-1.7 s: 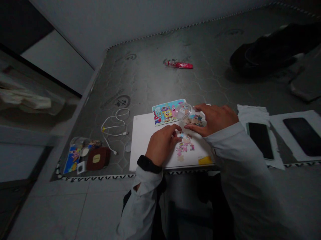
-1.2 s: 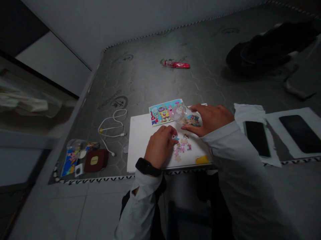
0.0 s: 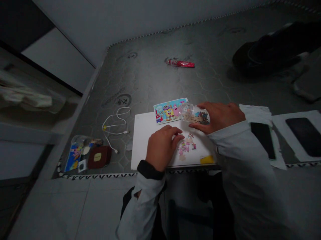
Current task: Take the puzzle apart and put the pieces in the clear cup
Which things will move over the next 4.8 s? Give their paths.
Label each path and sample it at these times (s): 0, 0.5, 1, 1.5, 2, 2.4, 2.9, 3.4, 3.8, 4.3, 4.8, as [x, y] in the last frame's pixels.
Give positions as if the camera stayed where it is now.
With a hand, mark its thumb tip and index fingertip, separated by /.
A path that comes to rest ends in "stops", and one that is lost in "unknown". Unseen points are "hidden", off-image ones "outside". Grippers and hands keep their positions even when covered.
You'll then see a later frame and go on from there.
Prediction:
bunch of pink and blue puzzle pieces: hidden hidden [190, 136] [190, 137] [185, 145] [184, 146] [182, 143] [177, 150] [176, 148] [172, 142] [170, 138]
left hand: [182, 137]/[181, 134] [187, 140]/[184, 138] [190, 134]/[188, 131] [189, 137]/[188, 136] [185, 148]/[181, 146] [183, 148]/[183, 141] [184, 146]/[182, 143] [177, 155]/[178, 146] [176, 152]/[176, 148] [174, 146]/[173, 141] [172, 141]/[172, 141]

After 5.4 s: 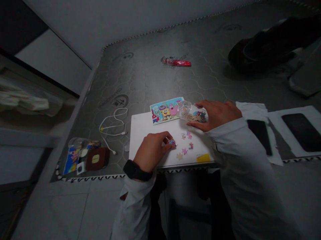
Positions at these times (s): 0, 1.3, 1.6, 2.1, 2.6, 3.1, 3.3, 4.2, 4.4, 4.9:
clear plastic cup: [193, 113] [193, 113] [192, 114] [184, 125] [184, 124] [195, 112] stops
bunch of pink and blue puzzle pieces: [172, 143] [172, 142] [172, 144] [169, 128] hidden hidden hidden hidden hidden hidden
beige puzzle piece: [180, 157] [180, 157] [180, 157] [180, 157] [180, 157] hidden hidden [183, 152] stops
left hand: [174, 147]/[172, 143] [171, 146]/[171, 143] [173, 147]/[172, 145] [170, 130]/[166, 129] [170, 127]/[170, 122] [182, 158]/[178, 146] [176, 156]/[177, 150] [179, 151]/[183, 150] [186, 157]/[185, 146] [181, 155]/[182, 149]
right hand: [189, 124]/[195, 106] [188, 124]/[195, 106] [188, 123]/[194, 105] [186, 134]/[182, 115] [183, 133]/[181, 114] [190, 121]/[197, 107] stops

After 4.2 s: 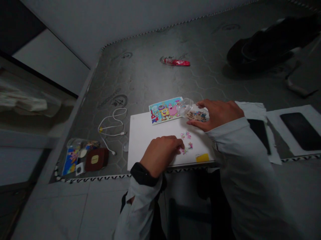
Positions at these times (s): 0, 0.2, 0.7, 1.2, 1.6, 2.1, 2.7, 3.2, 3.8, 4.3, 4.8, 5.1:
clear plastic cup: [194, 112] [194, 112] [194, 111] [193, 112] [190, 118] [186, 122] [194, 113] [197, 114] [197, 113] [192, 115] stops
pink puzzle piece: [189, 135] [189, 135] [189, 135] [189, 135] [189, 135] [189, 135] [189, 135] [188, 138] [188, 140] [186, 138] [187, 138] [181, 137]
left hand: [179, 151]/[183, 149] [185, 156]/[185, 146] [181, 155]/[182, 149] [179, 156]/[180, 152] [169, 139]/[172, 138] [169, 126]/[169, 121] [181, 137]/[180, 132] [187, 136]/[189, 133] [186, 140]/[186, 136] [186, 138]/[185, 130] [184, 139]/[184, 136] [177, 137]/[177, 136]
right hand: [189, 121]/[196, 107] [189, 122]/[196, 107] [188, 122]/[196, 107] [189, 122]/[196, 107] [189, 127]/[190, 109] [185, 131]/[184, 111] [189, 125]/[195, 106] [193, 124]/[199, 106] [194, 125]/[199, 107] [189, 124]/[193, 107] stops

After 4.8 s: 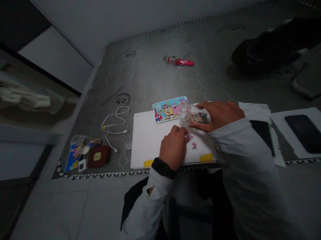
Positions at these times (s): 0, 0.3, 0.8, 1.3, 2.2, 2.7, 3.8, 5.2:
clear plastic cup: [195, 115] [195, 115] [185, 121] [188, 118] [199, 104] [189, 115] [188, 102] [115, 166]
pink patterned puzzle piece: [187, 136] [181, 135] [165, 118] hidden hidden hidden hidden hidden
pink puzzle piece: [190, 137] [185, 137] [167, 117] hidden hidden hidden hidden hidden
dark pink puzzle piece: [194, 145] [194, 145] [194, 145] [194, 145] [193, 147] [161, 119] hidden hidden
left hand: [187, 138]/[187, 135] [180, 136]/[181, 136] [169, 119]/[167, 119] [170, 119]/[168, 118] [192, 148]/[193, 148] [160, 123]/[158, 121] [166, 121]/[164, 112] [125, 164]/[115, 162]
right hand: [191, 125]/[195, 107] [191, 124]/[195, 107] [184, 130]/[188, 110] [185, 129]/[188, 109] [191, 110]/[201, 104] [184, 126]/[190, 108] [180, 111]/[194, 101] [166, 151]/[168, 144]

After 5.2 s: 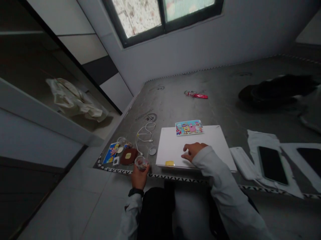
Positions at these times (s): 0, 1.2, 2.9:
SpongeBob picture card: [189, 128] [186, 130] [198, 147]
left hand: [148, 165]/[141, 162] [161, 190]/[165, 186] [160, 186]/[163, 185]
right hand: [183, 155]/[185, 151] [195, 133]/[197, 123] [206, 145]/[212, 146]

